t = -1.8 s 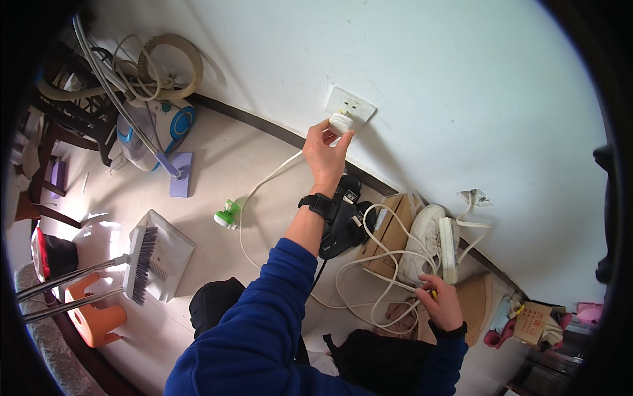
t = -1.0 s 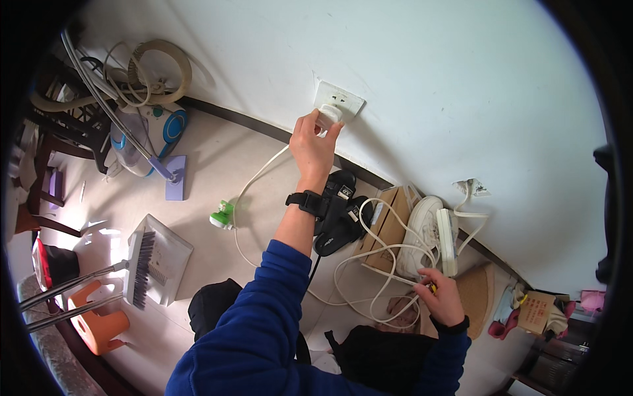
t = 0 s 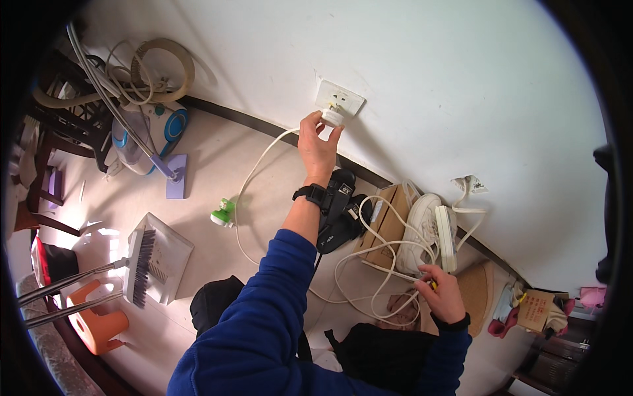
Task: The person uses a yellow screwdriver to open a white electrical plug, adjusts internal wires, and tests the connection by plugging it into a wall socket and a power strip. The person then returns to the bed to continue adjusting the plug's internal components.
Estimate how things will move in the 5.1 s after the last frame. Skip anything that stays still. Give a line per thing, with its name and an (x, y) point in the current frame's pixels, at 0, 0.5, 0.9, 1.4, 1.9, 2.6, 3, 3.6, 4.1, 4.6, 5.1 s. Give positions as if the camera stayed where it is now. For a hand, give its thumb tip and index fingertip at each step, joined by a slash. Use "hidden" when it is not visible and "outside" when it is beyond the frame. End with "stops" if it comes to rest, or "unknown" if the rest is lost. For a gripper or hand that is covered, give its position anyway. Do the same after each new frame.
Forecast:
white three-pin plug: (331, 118) (331, 117) (327, 116) (327, 116) (327, 114) (325, 114) (321, 120) (353, 120) (354, 121) (324, 120) (328, 114)
left hand: (341, 125)/(321, 113) (341, 128)/(319, 114) (336, 125)/(316, 112) (337, 125)/(315, 113) (337, 123)/(315, 110) (334, 124)/(312, 110) (316, 116)/(319, 111) (333, 112)/(360, 111) (331, 114)/(359, 110) (329, 123)/(322, 113) (339, 125)/(318, 110)

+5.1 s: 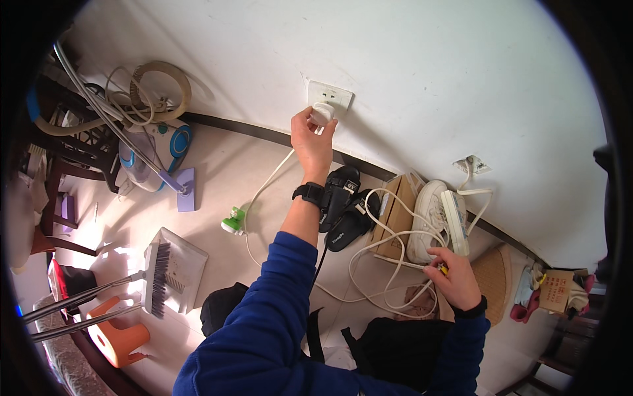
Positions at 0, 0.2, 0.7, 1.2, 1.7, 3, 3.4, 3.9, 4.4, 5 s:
white three-pin plug: (321, 114) (322, 115) (324, 115) (312, 112) (353, 66) (355, 170) (368, 174) (346, 162) (380, 250) outside
white power strip with blue sockets: (455, 222) (455, 222) (455, 222) (454, 223) (453, 218) (435, 177) (451, 205) (439, 194) (435, 196) outside
yellow screwdriver: (443, 268) (443, 269) (444, 267) (475, 245) (468, 242) (466, 228) (486, 230) (467, 216) (485, 293) outside
left hand: (334, 122)/(312, 111) (336, 124)/(315, 112) (337, 124)/(316, 114) (322, 114)/(309, 110) (338, 61)/(346, 62) (335, 161)/(364, 160) (345, 161)/(378, 162) (329, 152)/(361, 151) (356, 235)/(382, 247) outside
right hand: (428, 270)/(432, 253) (429, 270)/(432, 253) (430, 268)/(432, 251) (462, 240)/(461, 238) (451, 237)/(455, 242) (439, 223)/(460, 205) (469, 228)/(485, 221) (445, 215)/(460, 202) (441, 222)/(458, 213) outside

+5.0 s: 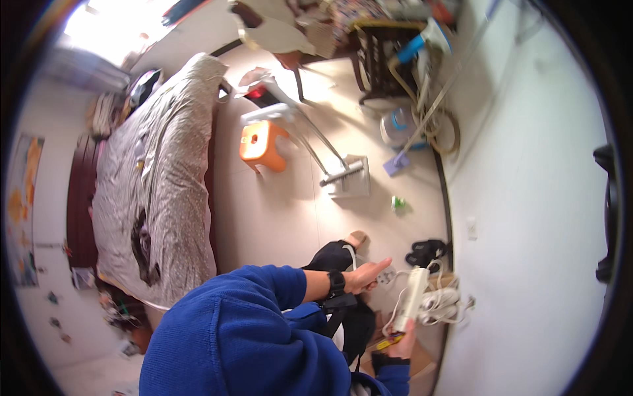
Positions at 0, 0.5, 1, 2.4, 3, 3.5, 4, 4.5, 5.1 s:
white three-pin plug: (385, 276) (300, 296) (91, 241) hidden (134, 162) (152, 158) (152, 157) (150, 154) (147, 154)
white power strip with blue sockets: (410, 299) (198, 255) (56, 173) (83, 144) (149, 115) stops
yellow screwdriver: (387, 343) (251, 345) (84, 240) (80, 164) (158, 125) (160, 137) (156, 136) (154, 138) (148, 140)
left hand: (389, 262)/(383, 281) (292, 280)/(321, 292) (82, 243)/(98, 229) unknown
right hand: (413, 320)/(400, 320) (260, 289)/(230, 285) (52, 178)/(69, 187) (71, 153)/(76, 161) (147, 127)/(152, 126) (153, 141)/(155, 143) (150, 137)/(151, 141) stops

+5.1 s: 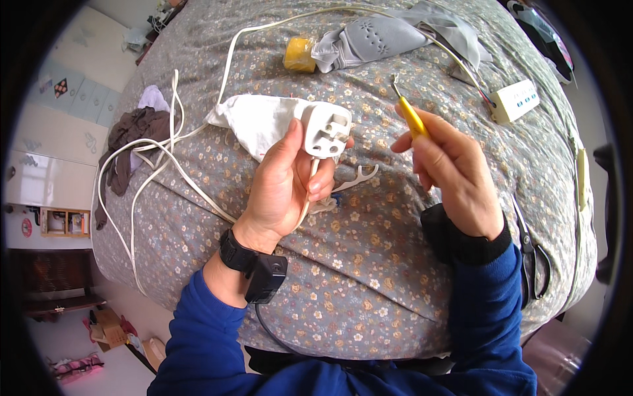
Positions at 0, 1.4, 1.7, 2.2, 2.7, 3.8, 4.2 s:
white three-pin plug: (326, 130) (356, 143) (382, 185) (363, 147) (335, 122) (331, 123) (323, 120)
yellow screwdriver: (413, 121) (429, 116) (402, 143) (419, 130) (408, 148) (388, 149) (368, 142)
left hand: (285, 115)/(342, 126) (340, 152)/(363, 133) (382, 217)/(386, 151) (357, 161)/(370, 143) (302, 122)/(353, 146) (299, 125)/(338, 128) (297, 131)/(322, 127)
right hand: (419, 138)/(401, 111) (415, 136)/(416, 125) (384, 186)/(390, 153) (431, 120)/(410, 118) (417, 160)/(422, 145) (411, 172)/(409, 162) (401, 180)/(391, 169)

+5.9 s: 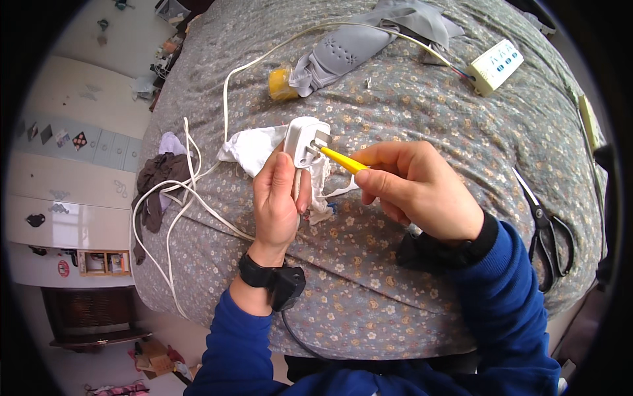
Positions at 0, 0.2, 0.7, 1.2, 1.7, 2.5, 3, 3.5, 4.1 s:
yellow screwdriver: (345, 161) (345, 168) (354, 166) (361, 170) (359, 171) (356, 164) (356, 166) (348, 163) (337, 156)
left hand: (277, 152)/(309, 137) (268, 150)/(313, 142) (268, 152)/(309, 141) (276, 152)/(310, 150) (276, 151)/(313, 148) (285, 156)/(312, 160) (289, 156)/(315, 160) (288, 158)/(312, 147) (283, 156)/(313, 158)
right hand: (361, 175)/(353, 181) (360, 182)/(352, 184) (358, 183)/(355, 168) (369, 188)/(363, 168) (369, 188)/(363, 167) (366, 178)/(357, 170) (365, 180)/(355, 163) (369, 180)/(358, 164) (371, 185)/(360, 163)

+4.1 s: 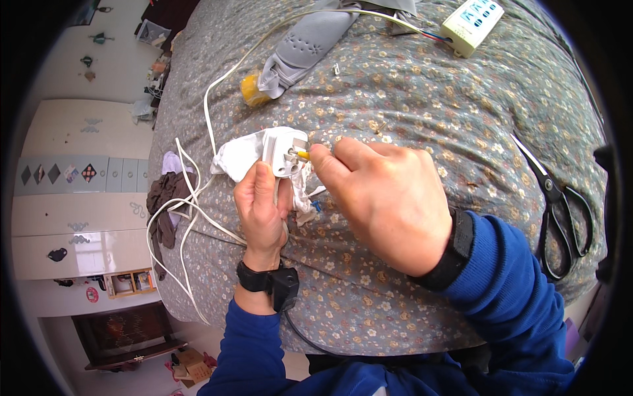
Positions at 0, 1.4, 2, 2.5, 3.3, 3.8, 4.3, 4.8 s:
yellow screwdriver: (305, 155) (325, 156) (351, 181) (332, 158) (321, 154) (318, 152) (321, 154) (334, 158)
left hand: (257, 164)/(291, 159) (267, 163)/(294, 155) (246, 159)/(289, 151) (242, 157)/(281, 149) (241, 158)/(279, 147) (243, 159)/(281, 148) (249, 163)/(285, 154) (249, 165)/(284, 154)
right hand: (346, 179)/(330, 158) (352, 170)/(362, 162) (352, 183)/(357, 165) (347, 164)/(343, 152) (343, 154)/(336, 147) (347, 157)/(337, 147) (339, 153)/(347, 157) (341, 166)/(348, 156)

